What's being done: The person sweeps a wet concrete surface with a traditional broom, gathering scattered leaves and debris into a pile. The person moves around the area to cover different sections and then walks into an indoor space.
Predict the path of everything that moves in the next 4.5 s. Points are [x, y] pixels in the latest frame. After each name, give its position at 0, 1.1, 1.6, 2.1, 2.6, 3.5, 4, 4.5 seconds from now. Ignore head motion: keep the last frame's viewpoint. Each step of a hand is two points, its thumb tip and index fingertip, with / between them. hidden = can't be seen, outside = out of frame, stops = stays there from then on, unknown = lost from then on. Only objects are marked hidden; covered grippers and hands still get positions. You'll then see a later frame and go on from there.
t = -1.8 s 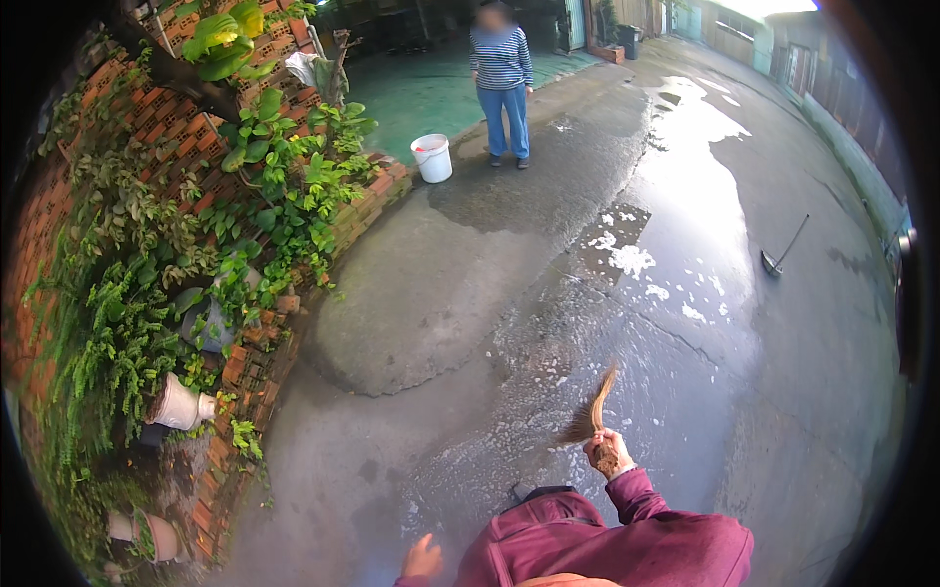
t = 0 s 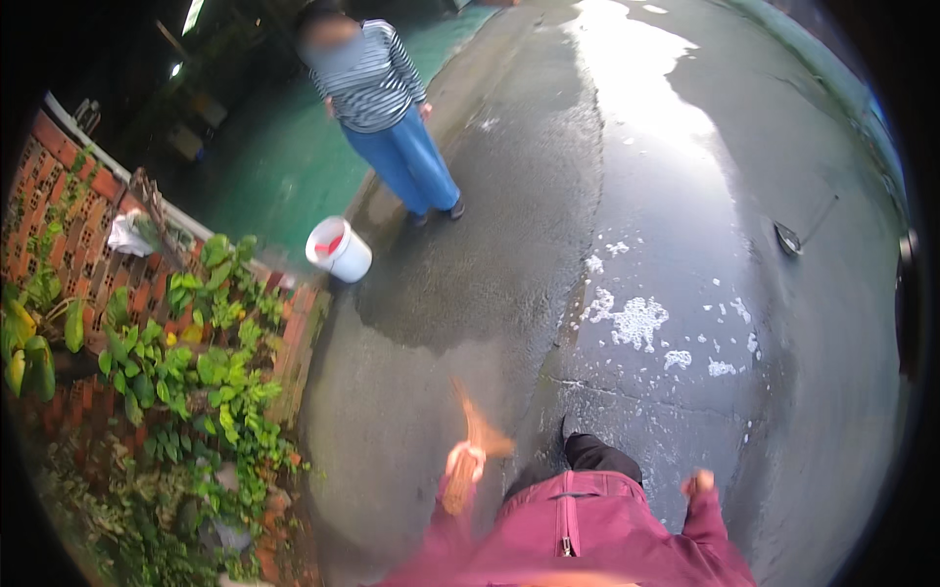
brown stick broom: [474, 437] [495, 78] [467, 51] [447, 35] [421, 24] [398, 8] [390, 4] outside
left hand: [468, 444]/[474, 448] [496, 80]/[496, 84] [468, 52]/[467, 54] [446, 35]/[446, 36] [420, 24]/[420, 24] [398, 9]/[398, 9] [390, 4]/[390, 4] outside
right hand: [695, 469]/[695, 475] [623, 179]/[624, 183] [572, 72]/[573, 74] [554, 47]/[555, 48] [489, 27]/[492, 27] [433, 7]/[434, 7] [459, 15]/[461, 16] outside

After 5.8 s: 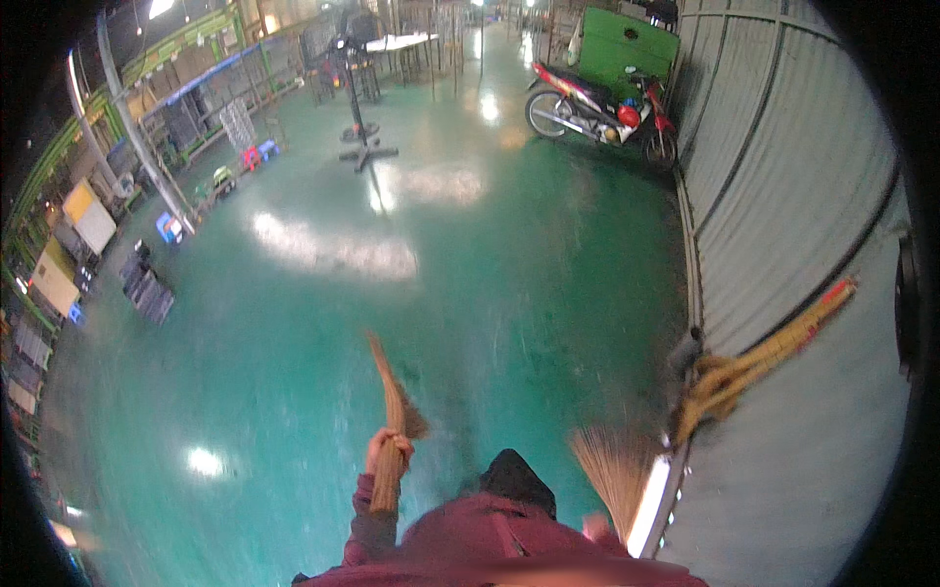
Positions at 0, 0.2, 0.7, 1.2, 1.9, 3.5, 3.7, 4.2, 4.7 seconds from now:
brown stick broom: [395, 420] [422, 297] [431, 170] [434, 115] [428, 106] [431, 75] [425, 67] [411, 64] [401, 63]
left hand: [392, 432]/[394, 439] [416, 309]/[418, 315] [430, 173]/[432, 175] [437, 115]/[441, 115] [423, 102]/[425, 102] [426, 75]/[427, 74] [420, 66]/[421, 65] [405, 63]/[405, 62] [396, 62]/[397, 62]
right hand: [592, 523]/[594, 523] [613, 483]/[613, 487] [544, 174]/[544, 176] [499, 123]/[497, 123] [434, 70]/[432, 70] [514, 64]/[514, 65] [507, 63]/[507, 63] [440, 44]/[443, 43] [427, 37]/[428, 37]

